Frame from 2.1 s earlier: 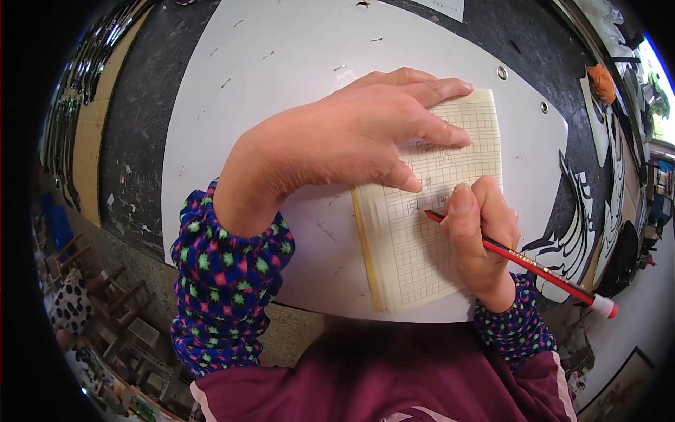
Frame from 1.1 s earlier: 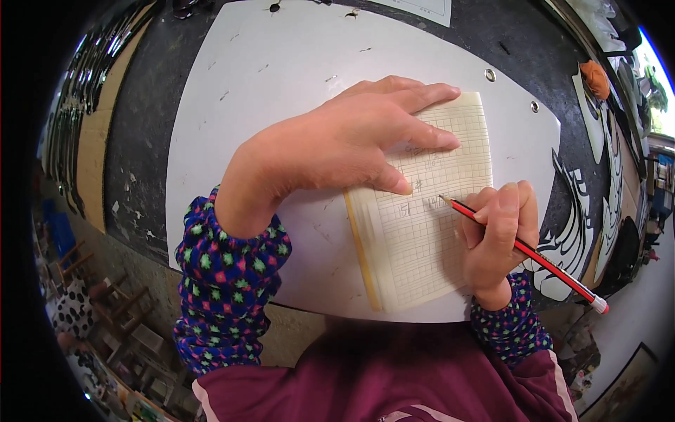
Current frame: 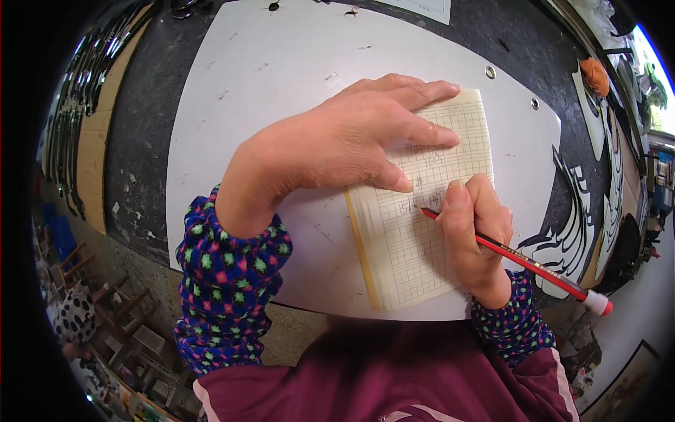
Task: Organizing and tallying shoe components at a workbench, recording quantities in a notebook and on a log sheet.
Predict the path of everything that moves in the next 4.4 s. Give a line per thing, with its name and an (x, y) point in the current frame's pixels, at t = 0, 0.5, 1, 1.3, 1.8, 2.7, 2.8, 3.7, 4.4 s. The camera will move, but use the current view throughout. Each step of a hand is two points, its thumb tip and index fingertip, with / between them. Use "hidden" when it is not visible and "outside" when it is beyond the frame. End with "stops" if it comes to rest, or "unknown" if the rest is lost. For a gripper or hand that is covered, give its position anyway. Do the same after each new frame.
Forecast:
red and black pencil: (514, 256) (525, 253) (586, 228) (590, 198) (565, 205) hidden hidden hidden hidden
grid notebook with yellow spine: (424, 200) (421, 197) (454, 194) (456, 194) (418, 203) outside outside outside outside
left hand: (396, 185)/(453, 141) (396, 183)/(455, 136) (449, 158)/(502, 79) (473, 82)/(489, 30) (435, 85)/(463, 28) unknown
right hand: (440, 188)/(452, 214) (448, 181)/(457, 210) (571, 140)/(573, 141) (579, 103)/(583, 97) (508, 135)/(543, 74) unknown

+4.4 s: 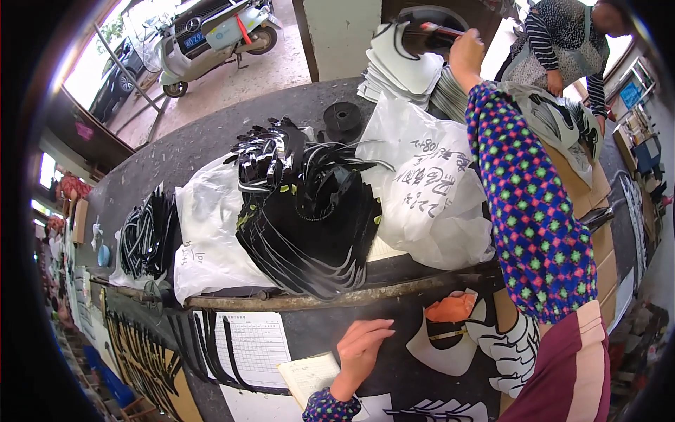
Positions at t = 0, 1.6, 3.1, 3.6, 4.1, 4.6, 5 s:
red and black pencil: (447, 32) (633, 243) outside stops
black-and-white shoe upper piece: (427, 30) (644, 167) outside outside outside stops
left hand: (384, 334)/(389, 329) (503, 232)/(529, 146) outside stops
right hand: (456, 37)/(460, 36) (606, 192)/(596, 186) outside stops

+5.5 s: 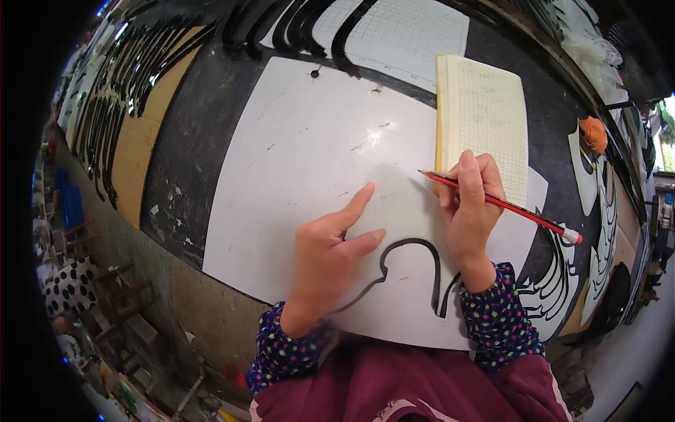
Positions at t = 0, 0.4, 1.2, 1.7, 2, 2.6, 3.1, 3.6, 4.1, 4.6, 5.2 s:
red and black pencil: (501, 204) (511, 199) hidden hidden hidden hidden (575, 98) hidden (598, 1) hidden hidden
grid notebook with yellow spine: (482, 129) (482, 129) (482, 129) (482, 129) (482, 129) (482, 129) (471, 98) (481, 96) stops
black-and-white shoe upper piece: (397, 219) (401, 206) hidden hidden hidden hidden hidden hidden hidden hidden hidden
left hand: (374, 237)/(366, 185) (397, 216)/(366, 137) (623, 73)/(609, 79) (623, 158)/(618, 145) (609, 173)/(611, 160) (592, 155)/(582, 146) (489, 74)/(461, 37) (453, 42)/(444, 23) (475, 46)/(465, 28) (463, 58)/(447, 46) (445, 58)/(439, 32)
right hand: (469, 155)/(461, 182) (469, 126)/(464, 121) unknown

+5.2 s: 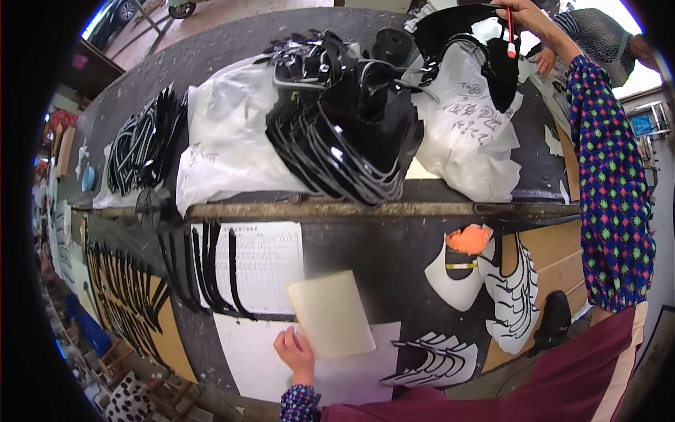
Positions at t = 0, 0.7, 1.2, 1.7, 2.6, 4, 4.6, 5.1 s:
red and black pencil: (510, 28) (509, 35) (503, 46) (493, 64) (341, 342) (280, 286) (263, 267) (264, 274)
grid notebook with yellow spine: (331, 315) (331, 315) (331, 315) (331, 315) (328, 330) (322, 307) stops
left hand: (298, 334)/(288, 326) (299, 333)/(291, 325) (302, 337)/(293, 328) (300, 347)/(291, 340) (298, 353)/(290, 343) (262, 263)/(254, 249) (261, 263)/(253, 250) (257, 267)/(247, 253)

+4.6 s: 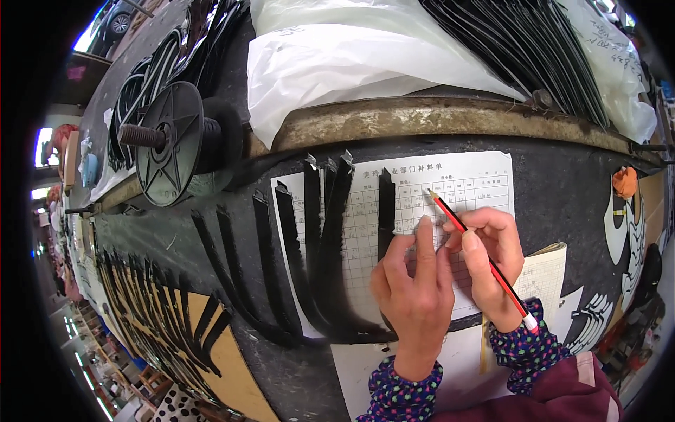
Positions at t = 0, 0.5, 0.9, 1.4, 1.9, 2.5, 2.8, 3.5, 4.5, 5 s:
red and black pencil: (483, 260) (477, 273) (472, 270) (479, 276) (480, 278) (479, 265) (472, 266) (464, 285) (475, 287) (481, 283)
left hand: (439, 251)/(426, 225) (430, 262)/(412, 235) (417, 265)/(404, 239) (407, 269)/(400, 242) (414, 267)/(405, 232) (413, 260)/(409, 222) (412, 263)/(404, 227) (411, 273)/(395, 245) (416, 275)/(401, 249) (415, 272)/(410, 243)
right hand: (465, 238)/(464, 216) (451, 248)/(450, 235) (445, 247)/(445, 235) (452, 252)/(451, 244) (451, 255)/(451, 245) (453, 243)/(452, 234) (451, 248)/(449, 238) (443, 265)/(441, 255) (449, 265)/(447, 259) (455, 260)/(452, 254)

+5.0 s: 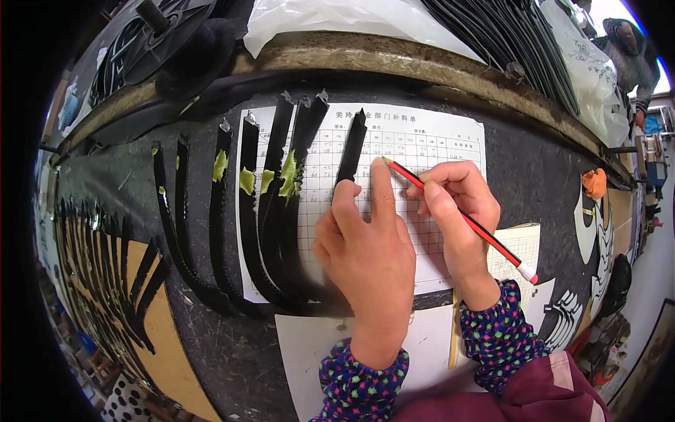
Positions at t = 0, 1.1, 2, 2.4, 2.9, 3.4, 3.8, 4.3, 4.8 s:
red and black pencil: (462, 217) (470, 208) (472, 203) (474, 204) (497, 200) (595, 305) (536, 349) stops
left hand: (379, 215)/(377, 168) (385, 210)/(386, 161) (386, 207)/(388, 157) (387, 207)/(388, 156) (384, 217)/(387, 171) (387, 211)/(394, 165) (404, 203)/(418, 158) (410, 197)/(426, 158) (411, 199)/(421, 160)
right hand: (430, 187)/(427, 179) (440, 177)/(433, 169) (439, 171)/(437, 162) (440, 170)/(439, 161) (472, 169)/(462, 163) (597, 284)/(590, 266) (520, 338)/(529, 326) (523, 335)/(533, 328) (530, 328)/(536, 320)

